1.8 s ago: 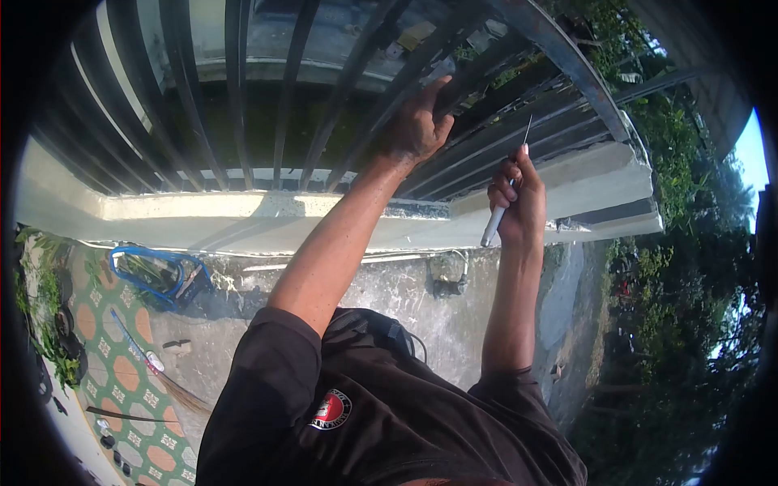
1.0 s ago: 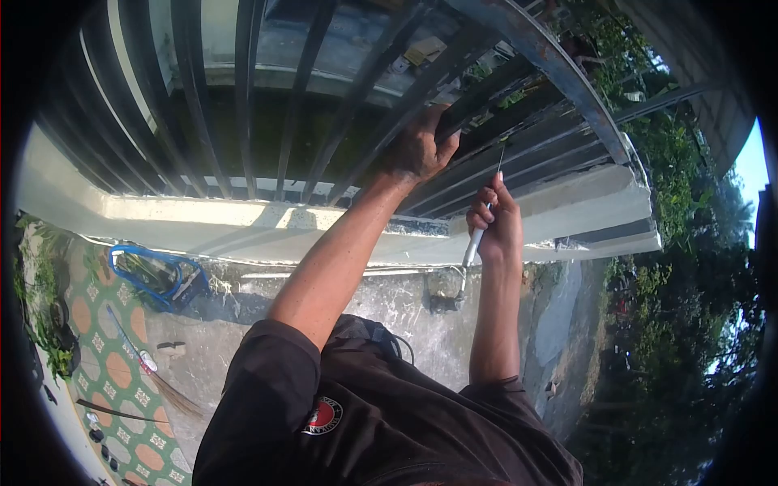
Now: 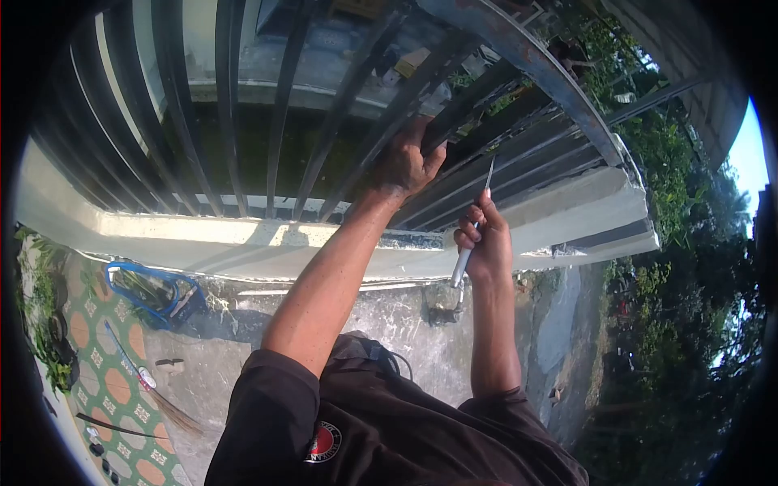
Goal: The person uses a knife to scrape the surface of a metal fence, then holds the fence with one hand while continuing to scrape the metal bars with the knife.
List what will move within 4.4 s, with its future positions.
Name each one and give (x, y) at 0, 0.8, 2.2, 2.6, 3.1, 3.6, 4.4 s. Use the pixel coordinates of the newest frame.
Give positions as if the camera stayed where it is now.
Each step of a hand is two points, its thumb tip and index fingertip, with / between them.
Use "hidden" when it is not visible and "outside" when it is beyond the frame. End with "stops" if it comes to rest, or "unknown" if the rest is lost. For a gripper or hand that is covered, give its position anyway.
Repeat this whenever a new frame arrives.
silver metal knife: (475, 224) (477, 222) (475, 227) (484, 237) (416, 259) (420, 265) (448, 318)
right hand: (489, 192)/(482, 200) (492, 191)/(485, 199) (487, 195)/(481, 205) (491, 209)/(483, 222) (420, 235)/(415, 244) (421, 239)/(419, 246) (451, 298)/(449, 303)

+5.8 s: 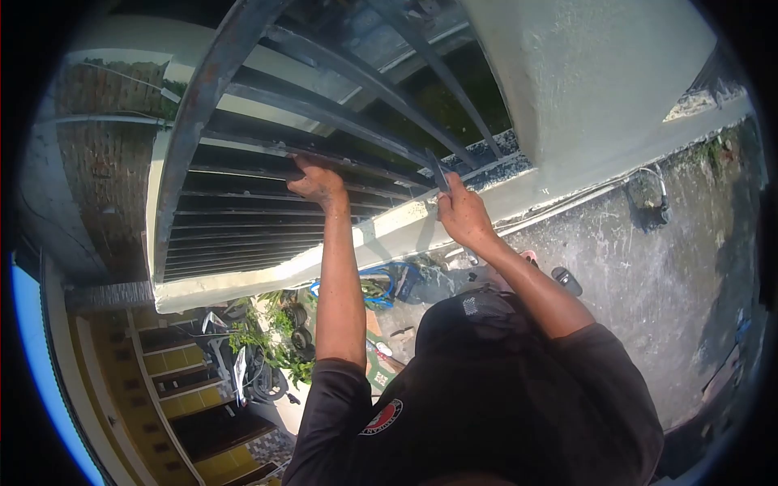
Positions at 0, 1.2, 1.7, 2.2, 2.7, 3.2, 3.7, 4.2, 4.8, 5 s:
silver metal knife: (452, 207) (465, 215) (457, 210) (499, 221) (482, 211) (470, 207) (468, 224) (451, 212) (443, 217) (416, 214)
left hand: (295, 149)/(299, 159) (297, 148)/(299, 143) stops
right hand: (443, 192)/(446, 180) (454, 199)/(460, 195) (443, 192)/(449, 187) (488, 209)/(494, 208) (471, 195)/(478, 196) (457, 187)/(463, 193) (455, 211)/(463, 209) (437, 199)/(443, 199) (429, 201)/(431, 199) (402, 204)/(410, 196)

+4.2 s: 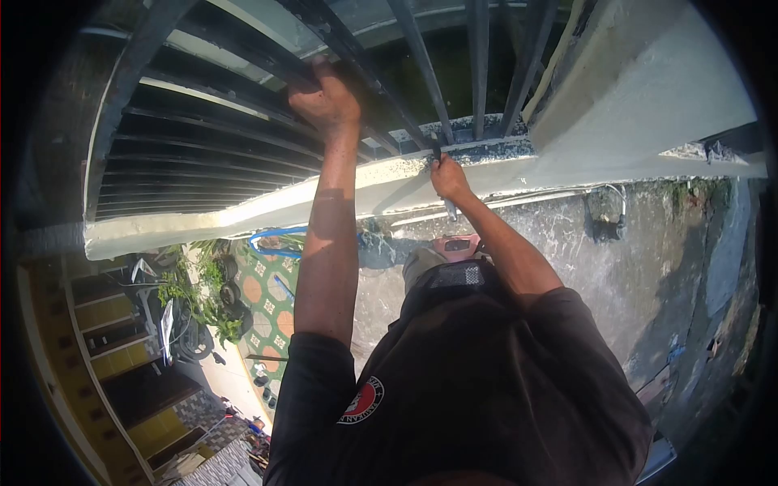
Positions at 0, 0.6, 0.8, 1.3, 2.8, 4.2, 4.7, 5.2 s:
silver metal knife: (442, 177) (440, 181) (429, 170) (408, 152) (412, 168) (422, 187) (420, 191) (430, 194)
left hand: (317, 56)/(316, 52) (323, 53)/(311, 55) (323, 52)/(316, 55) (318, 53)/(323, 55) (328, 60)/(326, 61) (307, 55)/(333, 67) (312, 56)/(336, 71) (312, 57)/(336, 61)
right hand: (433, 160)/(436, 162) (431, 161)/(430, 159) (418, 154)/(425, 148) (391, 136)/(401, 131) (401, 149)/(411, 149) (416, 168)/(426, 163) (419, 172)/(426, 171) (426, 184)/(434, 179)

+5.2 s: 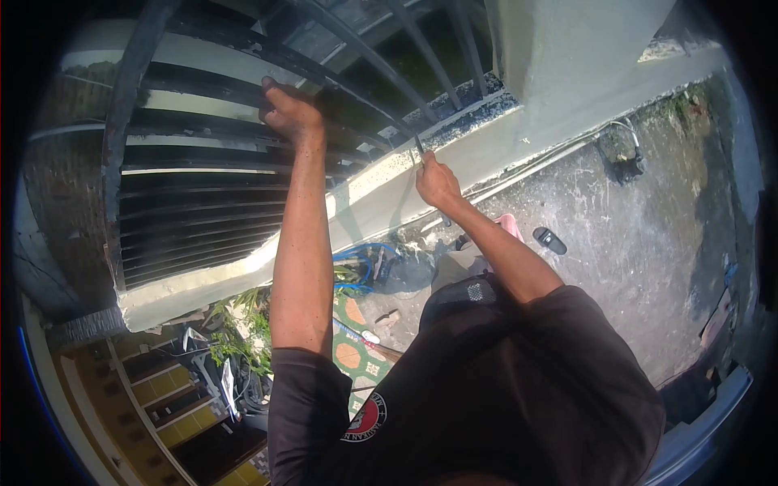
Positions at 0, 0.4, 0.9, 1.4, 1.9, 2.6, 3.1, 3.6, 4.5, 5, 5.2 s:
silver metal knife: (429, 175) (411, 145) (396, 135) (414, 146) (413, 140) (424, 146) (417, 134) (409, 132) (392, 128) stops
right hand: (422, 166)/(428, 160) (397, 130)/(404, 133) (376, 124)/(388, 126) (398, 134)/(405, 134) (396, 131)/(406, 132) (411, 134)/(416, 135) (408, 132)/(405, 119) (390, 116)/(397, 121) (376, 115)/(386, 121) (374, 107)/(383, 113) (374, 105)/(383, 111)

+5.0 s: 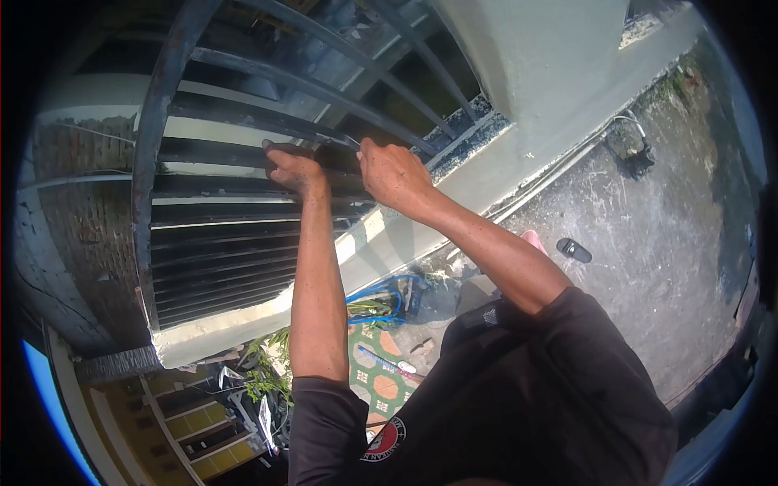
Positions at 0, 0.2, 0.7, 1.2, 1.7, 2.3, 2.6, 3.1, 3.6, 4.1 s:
silver metal knife: (383, 168) (385, 169) (385, 175) (388, 173) (395, 174) (397, 179) (416, 180) (408, 173) (395, 171) (394, 173)
left hand: (264, 142)/(292, 149) (262, 143)/(290, 149) (267, 144)/(291, 140) (269, 146)/(285, 137) (266, 146)/(293, 148) (265, 150)/(286, 149) (266, 153)/(281, 147) (265, 152)/(273, 144) stops
right hand: (363, 155)/(374, 158) (363, 153)/(373, 157) (367, 165)/(376, 167) (375, 166)/(382, 163) (380, 164)/(388, 166) (386, 172)/(391, 170) (404, 169)/(405, 173) (393, 162)/(397, 162) (385, 171)/(385, 165) (384, 172)/(386, 165)

